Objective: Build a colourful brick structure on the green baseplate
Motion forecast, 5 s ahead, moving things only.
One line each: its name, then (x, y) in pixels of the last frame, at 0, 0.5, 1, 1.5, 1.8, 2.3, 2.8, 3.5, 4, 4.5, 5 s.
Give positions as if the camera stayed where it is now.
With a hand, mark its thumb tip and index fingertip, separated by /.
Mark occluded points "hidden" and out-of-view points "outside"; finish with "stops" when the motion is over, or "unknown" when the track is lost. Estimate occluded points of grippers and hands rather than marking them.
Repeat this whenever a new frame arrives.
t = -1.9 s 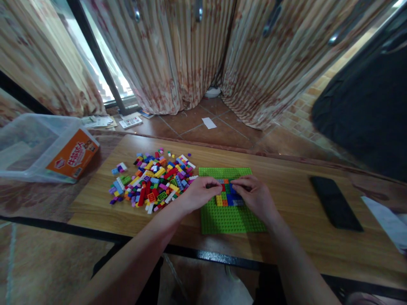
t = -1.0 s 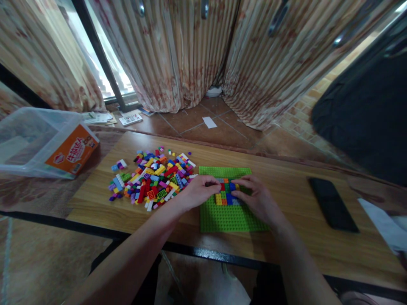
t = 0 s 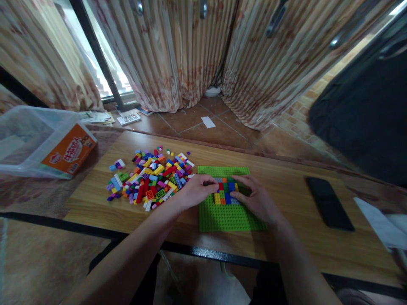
left hand: (220, 188)/(220, 191) (220, 188)/(220, 191) (225, 184)/(224, 195) (225, 184)/(222, 197) (222, 185)/(221, 193) (222, 187)/(223, 194) (222, 187)/(227, 189) (230, 200)/(230, 194) (229, 197)/(227, 195) (228, 189)/(229, 182) (196, 155)/(210, 163)
right hand: (231, 193)/(229, 178) (231, 192)/(227, 184) (228, 193)/(225, 183) (232, 191)/(231, 182) (234, 191)/(233, 182) (232, 192)/(229, 184) (236, 184)/(235, 183) (233, 182)/(233, 183) (233, 182)/(231, 183) (242, 177)/(239, 178) (221, 209)/(221, 175)

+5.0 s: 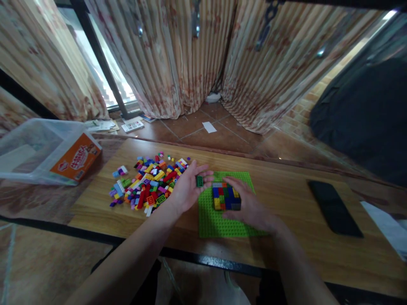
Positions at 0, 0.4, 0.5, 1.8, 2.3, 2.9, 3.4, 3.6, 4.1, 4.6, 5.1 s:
dark green brick: (200, 181) (200, 181) (201, 181) (239, 180) (249, 176) (243, 181) (236, 184) (236, 185) (233, 188) (230, 187) hidden
yellow rectangular brick: hidden hidden hidden hidden (178, 163) (212, 181) (215, 185) (215, 185) stops
left hand: (195, 161)/(209, 168) (194, 161)/(210, 168) (194, 161)/(210, 168) (163, 177)/(159, 176) (179, 168)/(181, 167) (210, 185)/(217, 181) (211, 189)/(219, 181) (213, 190)/(220, 182) (216, 193)/(224, 187) (209, 187)/(218, 176) (206, 189)/(213, 177)
right hand: (221, 214)/(221, 180) (221, 212)/(222, 181) (220, 211)/(222, 181) (241, 182)/(239, 173) (251, 177)/(250, 172) (239, 186)/(240, 175) (233, 191)/(233, 178) (233, 192)/(232, 179) (235, 196)/(229, 182) (229, 190)/(227, 181) (217, 192)/(215, 184)

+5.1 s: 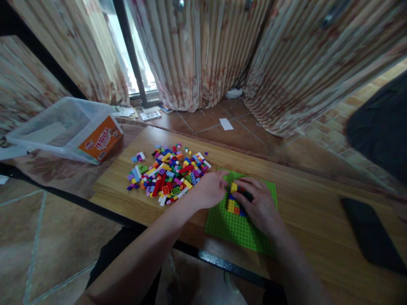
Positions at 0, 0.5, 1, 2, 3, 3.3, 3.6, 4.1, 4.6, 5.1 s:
left hand: (222, 187)/(231, 176) (219, 187)/(225, 176) (220, 185)/(225, 176) (226, 186)/(235, 176) (227, 194)/(236, 184) (228, 195)/(236, 184) (223, 197)/(236, 184) (185, 151)/(190, 135) (187, 154)/(192, 150) (192, 182)/(205, 176)
right hand: (234, 192)/(232, 183) (233, 193)/(234, 186) (232, 192)/(232, 186) (247, 190)/(242, 186) (243, 189)/(239, 186) (242, 189)/(240, 186) (253, 184)/(248, 179) (260, 183)/(255, 179) (202, 194)/(201, 187) (205, 193)/(199, 189)

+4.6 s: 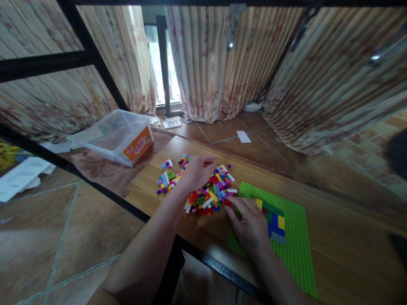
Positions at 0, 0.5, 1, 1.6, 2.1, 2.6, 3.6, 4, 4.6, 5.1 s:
thin yellow brick: hidden hidden hidden hidden hidden hidden hidden (231, 191) (238, 200) (225, 195)
left hand: (216, 166)/(220, 162) (218, 193)/(230, 189) (220, 192)/(227, 194) (234, 190)/(238, 194) (213, 176)/(221, 179) (199, 162)/(207, 162) (192, 170)/(192, 171) (230, 194)/(226, 189) (203, 177)/(209, 179) (194, 170)/(196, 169)
right hand: (228, 206)/(226, 199) (230, 205)/(224, 200) (231, 206)/(224, 204) (252, 201)/(244, 197) (250, 204)/(245, 200) (256, 203)/(251, 200) (252, 204)/(248, 201) (241, 206)/(241, 195) (241, 205)/(238, 200) (229, 204)/(227, 195)

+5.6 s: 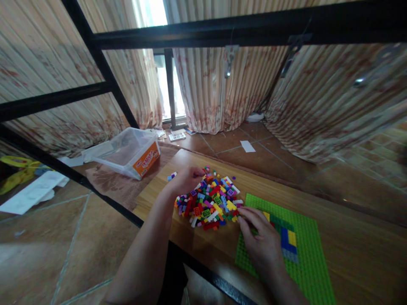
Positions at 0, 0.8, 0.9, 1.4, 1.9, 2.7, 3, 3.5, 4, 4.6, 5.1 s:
small orange brick: hidden hidden hidden (259, 208) (266, 210) (303, 214) (299, 221) (294, 226) (285, 222) stops
small purple brick: hidden hidden hidden (263, 203) hidden hidden hidden (203, 176) (205, 175) (203, 174) hidden
left hand: (205, 181)/(204, 185) (208, 178)/(212, 177) (210, 177)/(214, 175) (263, 214)/(272, 208) (272, 211)/(266, 211) (227, 182)/(224, 183) (214, 184)/(210, 185) (210, 179)/(208, 183) (212, 178)/(211, 178) (211, 177)/(211, 177) (212, 178)/(212, 182)
right hand: (242, 218)/(236, 211) (250, 219)/(242, 214) (251, 218)/(244, 214) (265, 208)/(260, 204) (266, 215)/(261, 208) (307, 215)/(305, 209) (298, 225)/(300, 222) (298, 232)/(295, 225) (289, 228)/(287, 222) (288, 223)/(283, 220) (286, 223)/(283, 221)

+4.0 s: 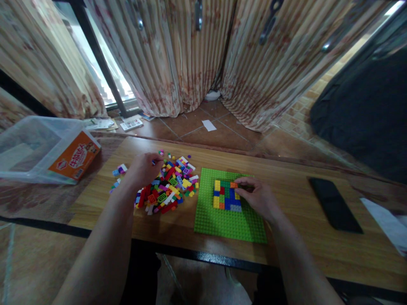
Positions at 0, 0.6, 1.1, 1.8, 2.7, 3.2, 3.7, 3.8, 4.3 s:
left hand: (162, 163)/(163, 164) (161, 162)/(163, 163) (163, 163)/(165, 167) (171, 163)/(175, 165) (146, 157)/(152, 159) (129, 183)/(137, 180) (144, 178)/(150, 174) (146, 172)/(154, 168) (148, 169)/(156, 166)
right hand: (235, 189)/(233, 185) (232, 185)/(230, 184) (231, 186)/(230, 185) (247, 174)/(242, 173) (236, 180)/(234, 178) (234, 183)/(234, 180) stops

